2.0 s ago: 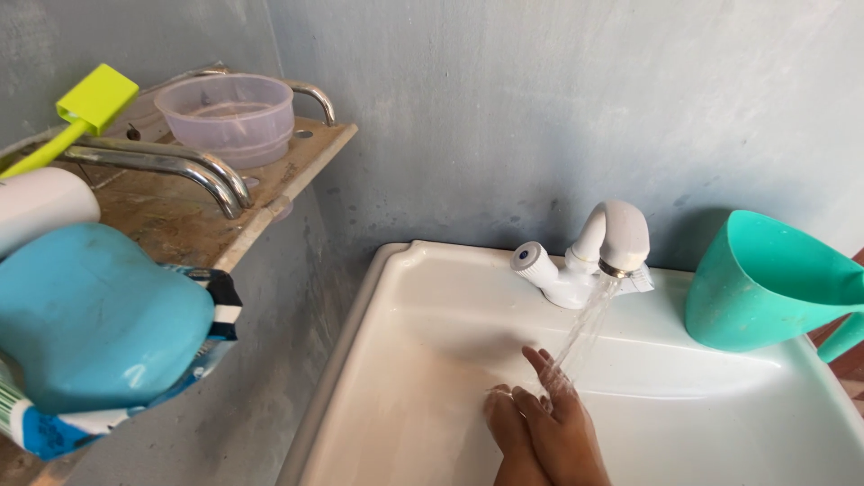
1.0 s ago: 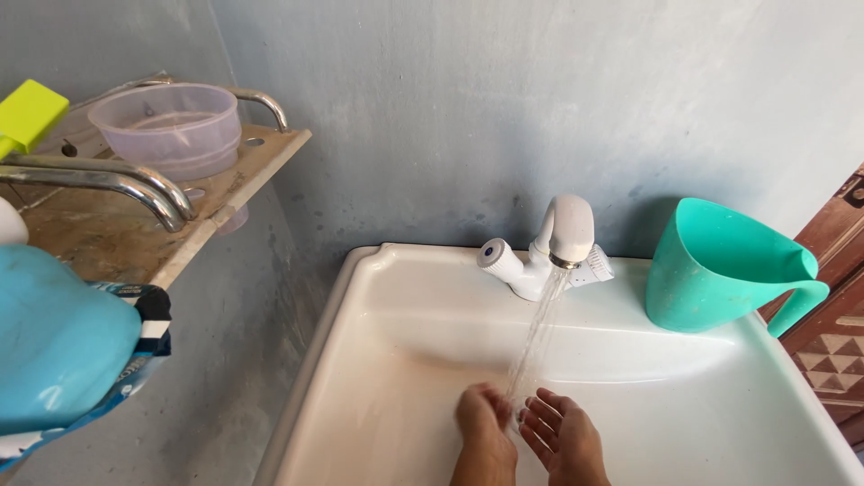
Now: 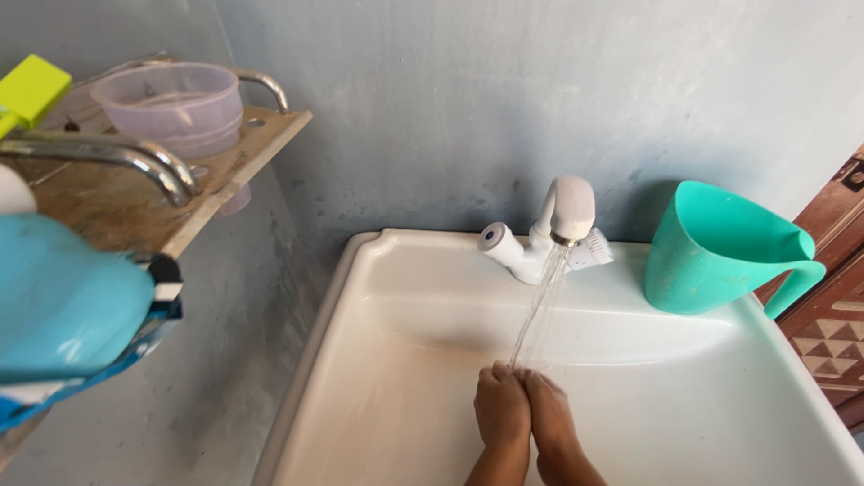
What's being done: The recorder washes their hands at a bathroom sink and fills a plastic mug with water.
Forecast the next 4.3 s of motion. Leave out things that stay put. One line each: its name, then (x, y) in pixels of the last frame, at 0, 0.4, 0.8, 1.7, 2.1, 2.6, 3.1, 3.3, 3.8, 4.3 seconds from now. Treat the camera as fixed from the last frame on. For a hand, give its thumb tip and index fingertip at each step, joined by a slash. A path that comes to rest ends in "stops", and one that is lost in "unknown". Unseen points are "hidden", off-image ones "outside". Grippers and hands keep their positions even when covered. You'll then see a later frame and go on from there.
left hand: (505, 371)/(506, 377) (473, 444)/(454, 387) outside/(460, 483) outside outside outside outside outside (513, 446)/(511, 437) (478, 308)/(516, 315)
right hand: (532, 373)/(509, 377) (511, 351)/(490, 354) (455, 352)/(449, 368) (469, 366)/(475, 382) (486, 403)/(477, 409) (494, 303)/(505, 313) (502, 313)/(495, 334) (502, 281)/(504, 289) (508, 333)/(494, 336) (542, 340)/(518, 319)

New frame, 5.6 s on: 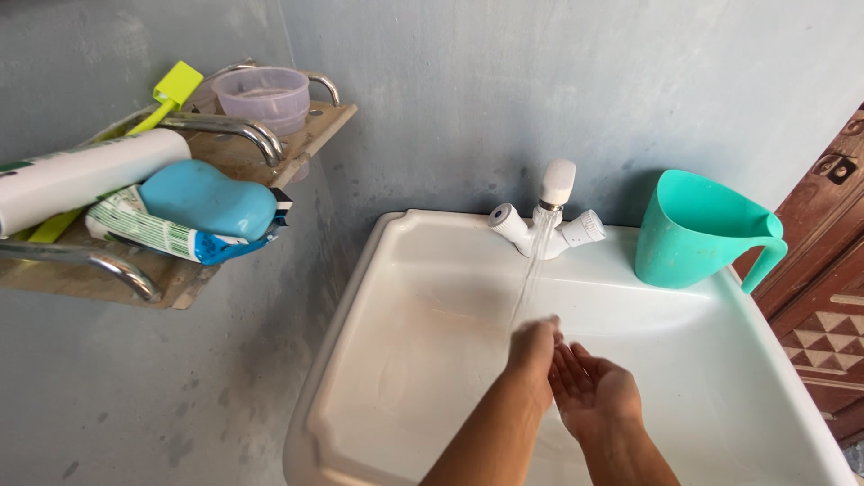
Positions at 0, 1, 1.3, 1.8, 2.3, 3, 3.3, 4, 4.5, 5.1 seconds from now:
left hand: (554, 324)/(562, 334) (521, 447)/(493, 380) outside/(525, 438) outside outside (570, 484)/(547, 430) (568, 477)/(554, 423) (527, 281)/(545, 286) (514, 271)/(541, 275) (531, 259)/(555, 262)
right hand: (591, 363)/(573, 346) (514, 426)/(531, 391) (511, 456)/(523, 422) outside/(598, 469) outside/(583, 469) (560, 432)/(585, 377) (572, 396)/(574, 359) (563, 303)/(543, 296) (557, 293)/(535, 283) (573, 279)/(550, 264)

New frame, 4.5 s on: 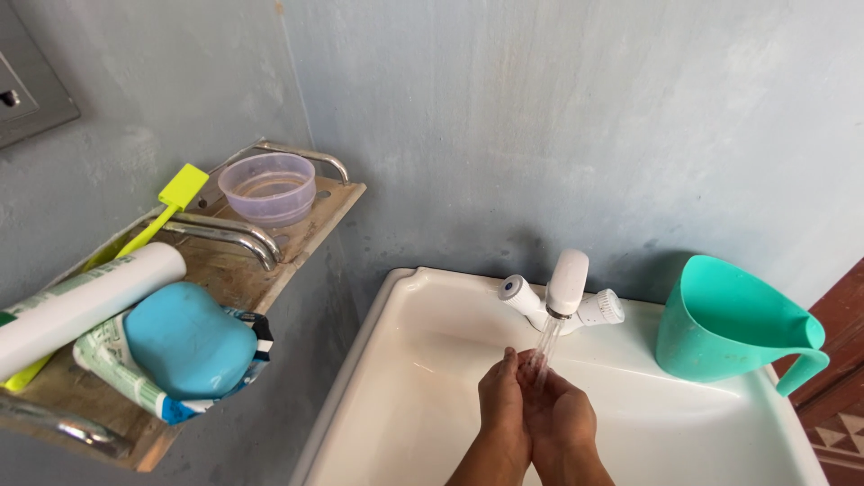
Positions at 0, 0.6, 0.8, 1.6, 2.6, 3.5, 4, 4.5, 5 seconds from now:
left hand: (508, 352)/(537, 357) (526, 344)/(551, 351) (514, 335)/(544, 339) (534, 348)/(547, 347) (581, 362)/(579, 366) outside outside/(448, 472) outside/(456, 485) outside
right hand: (553, 378)/(531, 363) (569, 371)/(547, 350) (566, 359)/(542, 344) (669, 438)/(629, 420) (614, 393)/(578, 383) (557, 343)/(550, 334) (486, 392)/(468, 404) (502, 371)/(502, 380) (525, 333)/(525, 345)

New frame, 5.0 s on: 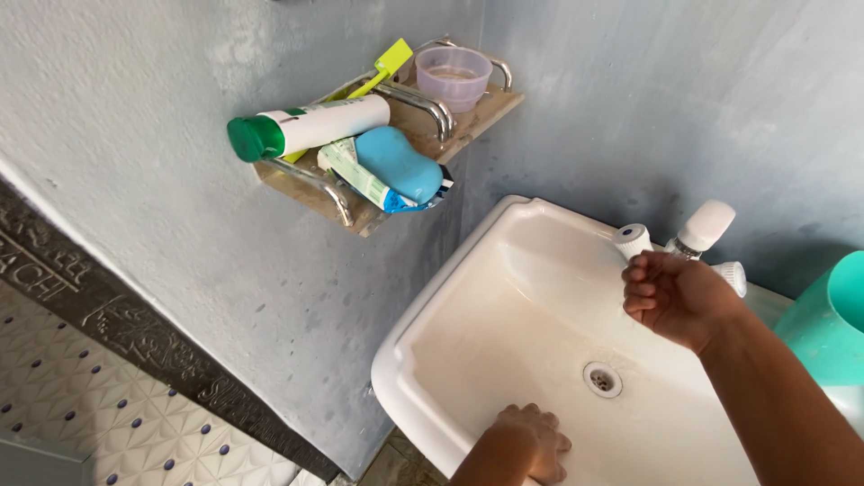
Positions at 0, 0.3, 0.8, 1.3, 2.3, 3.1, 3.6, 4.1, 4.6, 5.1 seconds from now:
left hand: (565, 478)/(565, 453) (569, 464)/(577, 425) (585, 484)/(579, 439) (596, 480)/(578, 413) (596, 314)/(618, 322) (605, 314)/(626, 321) (604, 308)/(627, 316) (654, 331)/(673, 345) outside outside
right hand: (646, 261)/(645, 268) (645, 262)/(656, 265) (589, 428)/(584, 438) (600, 462)/(630, 431) (634, 344)/(618, 332) (642, 349)/(621, 329) (638, 346)/(620, 327) (689, 380)/(685, 360) outside outside

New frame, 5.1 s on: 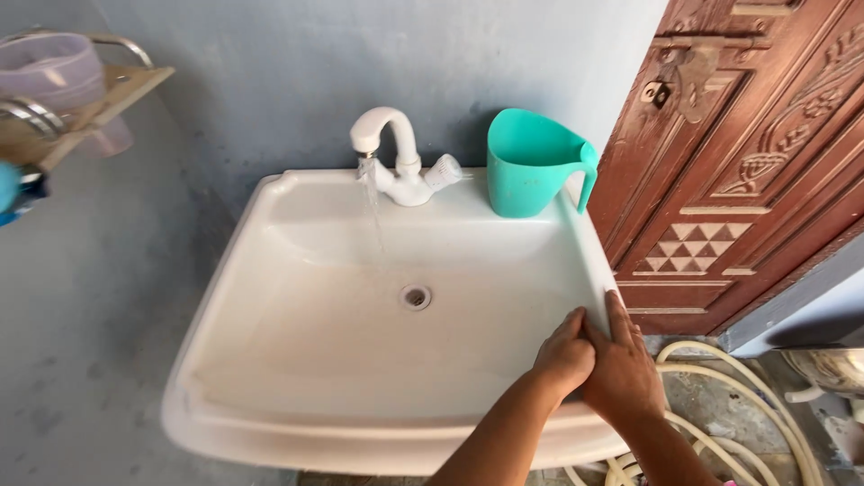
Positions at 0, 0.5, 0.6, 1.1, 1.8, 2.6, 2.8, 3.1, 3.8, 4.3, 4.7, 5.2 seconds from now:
left hand: (579, 341)/(582, 311) (504, 395)/(505, 411) (487, 398)/(488, 414) (416, 349)/(406, 328) (352, 273)/(363, 269) (346, 251)/(374, 251) (321, 191)/(351, 190) (308, 147)/(341, 151) (362, 178)/(361, 170) (333, 124)/(348, 120) (355, 30)/(366, 40) (330, 58)/(332, 69)
right hand: (586, 361)/(582, 304) (500, 408)/(513, 415) (473, 403)/(489, 401) (411, 375)/(431, 335) (360, 253)/(372, 248) (371, 221)/(353, 223) (370, 208)/(349, 200) (371, 181)/(353, 169) (368, 50)/(344, 44) (312, 79)/(312, 90) (340, 122)/(346, 126) (359, 84)/(357, 103)

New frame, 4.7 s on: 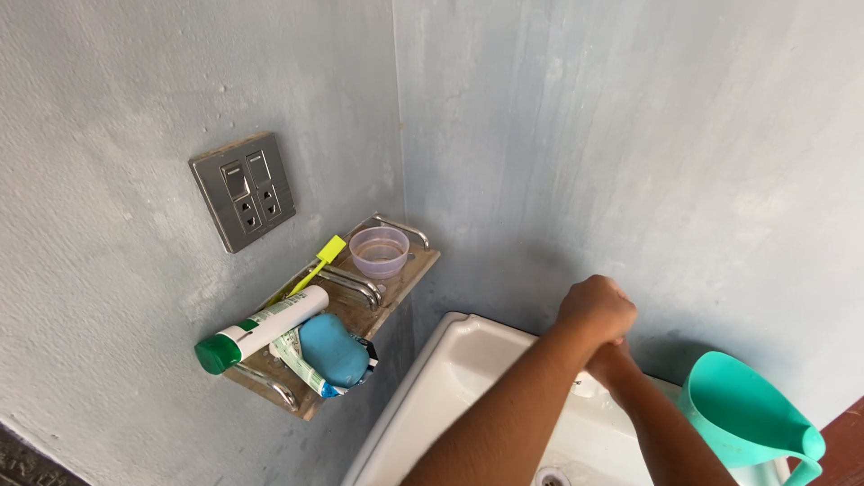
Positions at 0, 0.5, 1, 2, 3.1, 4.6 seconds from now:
left hand: (620, 310)/(625, 317) (600, 337)/(592, 332) (528, 385)/(547, 386) (512, 382)/(527, 384) (530, 376)/(540, 376) (624, 322)/(622, 330)
right hand: (567, 342)/(568, 341) (596, 324)/(582, 324) (581, 393)/(560, 380) (570, 389)/(544, 378) (575, 401)/(556, 386) (597, 370)/(595, 363)

